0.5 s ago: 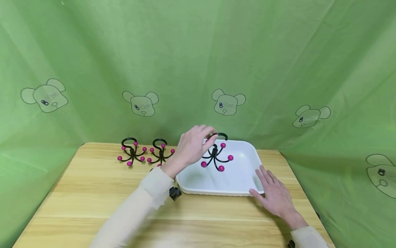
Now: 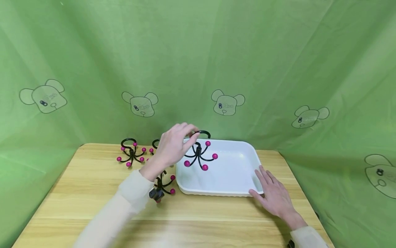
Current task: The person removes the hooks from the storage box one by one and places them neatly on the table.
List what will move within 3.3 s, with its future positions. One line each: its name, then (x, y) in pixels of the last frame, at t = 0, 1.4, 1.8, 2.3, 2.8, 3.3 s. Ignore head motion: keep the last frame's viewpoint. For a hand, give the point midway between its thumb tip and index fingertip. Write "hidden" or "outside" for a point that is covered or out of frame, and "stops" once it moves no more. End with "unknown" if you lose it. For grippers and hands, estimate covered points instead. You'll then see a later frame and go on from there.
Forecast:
black multi-prong hook with pink ball tips: (199, 152) (146, 155) (132, 159) (125, 169) (124, 180) (124, 183)
left hand: (208, 133) (150, 138) (136, 143) (130, 154) (129, 165) (129, 169)

